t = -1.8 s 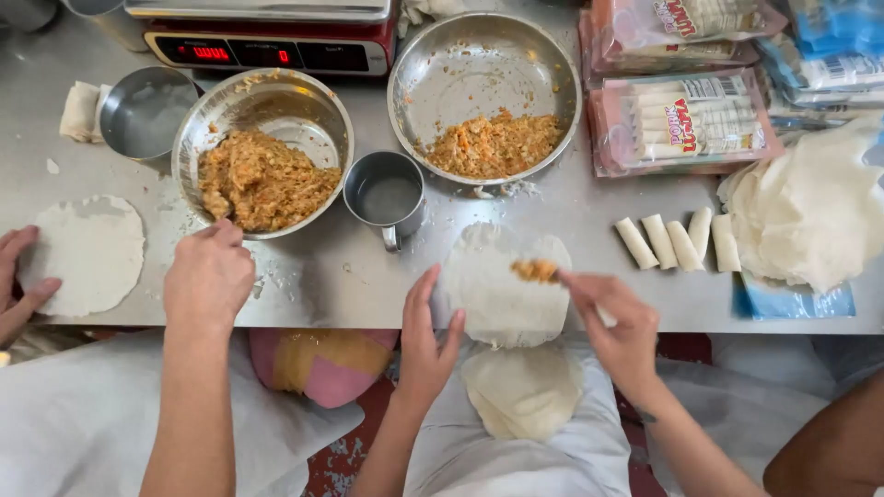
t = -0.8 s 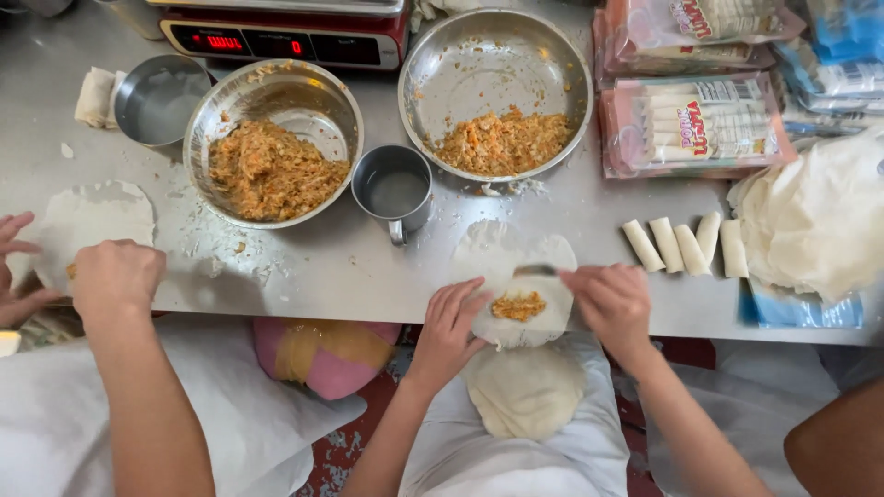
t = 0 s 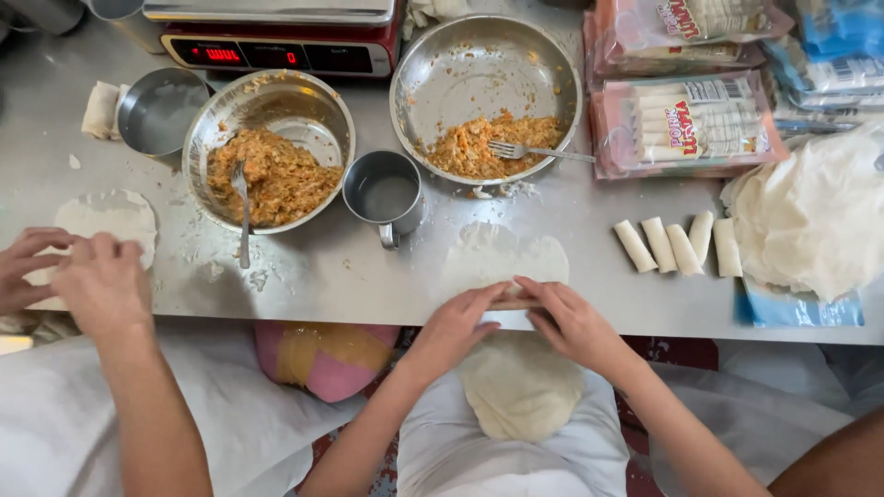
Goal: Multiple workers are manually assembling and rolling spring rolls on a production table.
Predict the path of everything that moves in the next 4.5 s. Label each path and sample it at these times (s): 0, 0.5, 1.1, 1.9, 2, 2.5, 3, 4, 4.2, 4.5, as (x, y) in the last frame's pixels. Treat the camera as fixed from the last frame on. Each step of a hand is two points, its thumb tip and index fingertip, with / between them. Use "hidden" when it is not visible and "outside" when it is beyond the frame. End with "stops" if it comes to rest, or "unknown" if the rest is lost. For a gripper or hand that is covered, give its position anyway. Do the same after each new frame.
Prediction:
spring roll wrapper: (507, 273) (509, 270) (509, 269) (503, 263) (503, 262) (502, 246) (504, 246) (505, 256) (510, 256) (558, 282)
left hand: (500, 327)/(507, 283) (483, 283)/(489, 274) (475, 291)/(471, 275) (513, 298)/(510, 264) (505, 295)/(502, 271) (500, 271)/(505, 259) (496, 248)/(499, 231) (498, 255)/(498, 222) (501, 266)/(498, 223) (529, 338)/(515, 267)
right hand: (530, 315)/(517, 280) (540, 279)/(543, 283) (540, 284)/(558, 282) (510, 293)/(504, 287) (507, 291)/(507, 282) (507, 272)/(506, 258) (515, 240)/(508, 221) (516, 251)/(517, 230) (513, 270)/(510, 233) (576, 279)/(591, 226)

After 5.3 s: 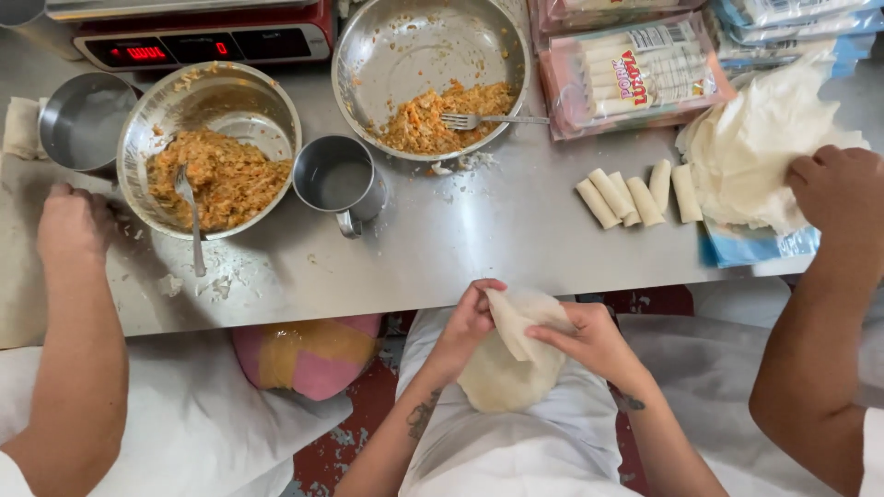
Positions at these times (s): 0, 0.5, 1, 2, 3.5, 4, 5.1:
metal fork: (490, 119) (490, 119) (490, 119) (490, 119) (518, 201) (523, 267) (474, 70)
spring roll wrapper: (522, 326) (493, 278) (479, 259) (478, 252) (479, 257) (479, 257) (479, 232)
left hand: (486, 321)/(498, 286) (464, 255)/(458, 226) (526, 300)/(511, 246) (496, 302)/(438, 242) (433, 242)/(394, 203) (460, 303)/(448, 252) (465, 239)/(460, 206)
right hand: (540, 336)/(540, 334) (528, 252)/(529, 247) (479, 195)/(467, 152) (485, 214)/(461, 181) (522, 214)/(509, 188) (538, 267)/(533, 266) (495, 175)/(478, 145)

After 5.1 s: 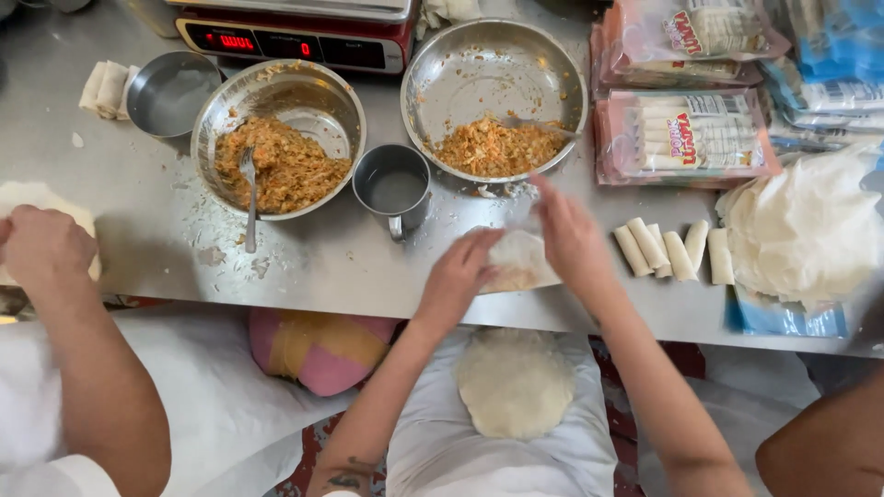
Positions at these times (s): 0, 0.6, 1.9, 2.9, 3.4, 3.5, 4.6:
spring roll wrapper: (515, 262) (511, 265) (508, 265) (505, 251) (507, 239) (508, 235) (562, 292)
left hand: (499, 266)/(500, 234) (484, 289)/(492, 283) (517, 301)/(513, 289) (503, 266)/(509, 251) (495, 241)/(500, 234) (499, 234)/(502, 225) (538, 320)/(541, 269)
right hand: (542, 211)/(532, 181) (558, 284)/(539, 281) (523, 288)/(526, 280) (522, 264)/(518, 253) (528, 239)/(517, 231) (522, 233)/(513, 225) (592, 299)/(577, 281)

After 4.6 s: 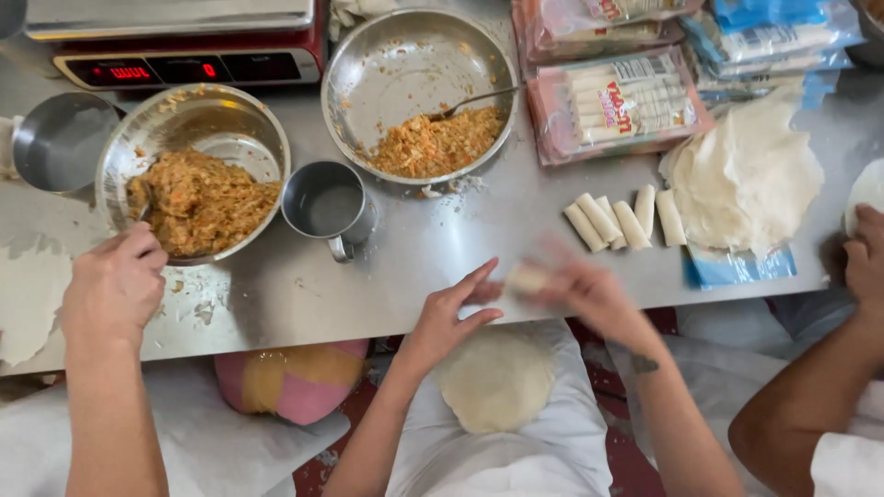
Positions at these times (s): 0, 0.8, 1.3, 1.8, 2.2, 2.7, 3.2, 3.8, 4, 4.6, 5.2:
spring roll wrapper: (526, 279) (616, 210) stops
spring roll wrapper: hidden hidden (515, 383) (513, 384) (512, 381) (512, 381) (511, 379) (509, 372) (478, 370) (420, 372) (471, 345)
left hand: (503, 316)/(498, 264) (518, 376)/(512, 361) (514, 378)/(517, 382) (533, 386)/(532, 385) (532, 372)/(531, 376) (529, 372)/(527, 377) (518, 375)/(523, 370) (515, 341)/(513, 339) (423, 345)/(429, 356) (438, 409)/(439, 366) (435, 332)/(440, 334)
right hand: (553, 286)/(535, 270) (525, 349)/(535, 339) (544, 357)/(539, 365) (530, 389)/(541, 362) (539, 374)/(537, 362) (543, 387)/(539, 362) (527, 375)/(536, 351) (526, 352)/(534, 336) (540, 352)/(545, 345) (468, 406)/(456, 345) (511, 329)/(516, 338)

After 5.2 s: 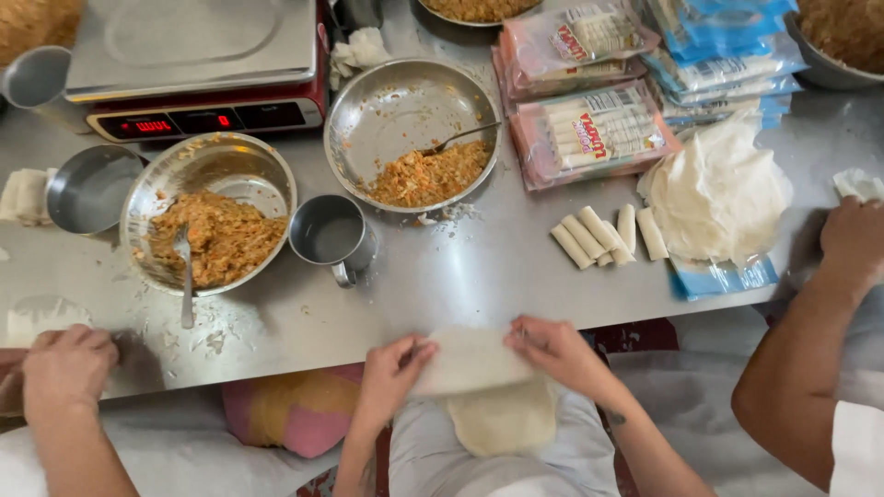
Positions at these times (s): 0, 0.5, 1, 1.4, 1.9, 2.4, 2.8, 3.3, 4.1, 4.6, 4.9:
metal fork: (461, 135) (461, 135) (461, 135) (461, 135) (457, 137) (434, 173) (418, 170) (451, 196) (502, 272) (500, 299) (495, 322)
spring roll wrapper: (470, 359) (463, 305) (457, 294) (459, 300) stops
left hand: (435, 349)/(440, 351) (476, 307)/(436, 264) (481, 352)/(486, 332) (478, 341)/(426, 287) (485, 344)/(452, 286) (469, 321)/(432, 276) (423, 242)/(427, 222) (417, 238)/(417, 212) (435, 350)/(430, 303) (442, 348)/(428, 301) (453, 346)/(452, 315)
right hand: (507, 341)/(512, 351) (486, 268)/(485, 251) (289, 272)/(339, 254) (449, 294)/(437, 255) (453, 145)/(461, 170) (453, 175)/(436, 177) (442, 172)/(414, 171) (458, 201)/(441, 193) (504, 276)/(509, 274) (501, 302)/(506, 302) (508, 322)/(505, 322)

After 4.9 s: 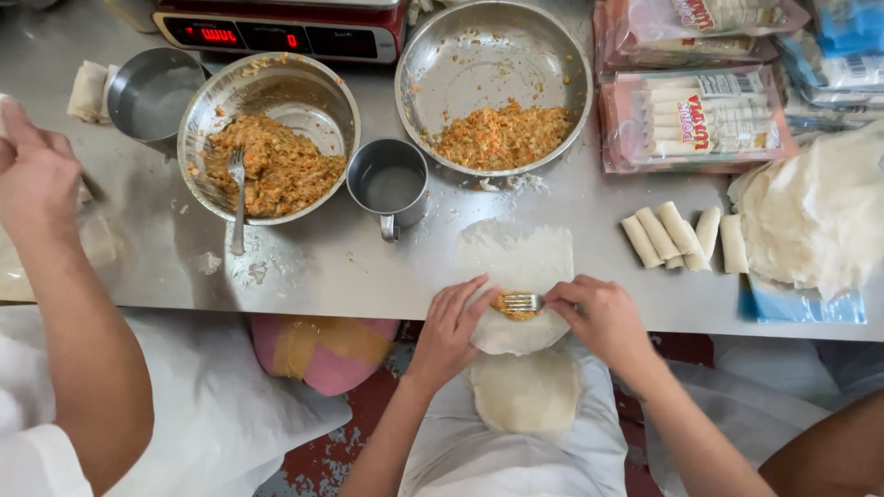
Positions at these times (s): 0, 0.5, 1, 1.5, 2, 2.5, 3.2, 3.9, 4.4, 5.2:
metal fork: (540, 302) (533, 151) stops
spring roll wrapper: (515, 286) (503, 255) (517, 266) (517, 264) (520, 258) (509, 256) (510, 247) (510, 230) (517, 267) (700, 226)
left hand: (492, 319)/(499, 288) (517, 275)/(507, 237) (489, 294)/(495, 285) (488, 276)/(492, 249) (529, 304)/(520, 285) (518, 298)/(515, 262) (508, 274)/(512, 253) (492, 225)/(496, 215) (506, 274)/(506, 263) (538, 354)/(547, 336)
right hand: (553, 305)/(551, 305) (535, 253)/(522, 215) (557, 289)/(541, 279) (538, 276)/(547, 280) (524, 289)/(548, 283) (517, 297)/(515, 294) (516, 273)/(520, 253) (527, 226)/(520, 219) (526, 270)/(520, 261) (699, 232)/(764, 208)

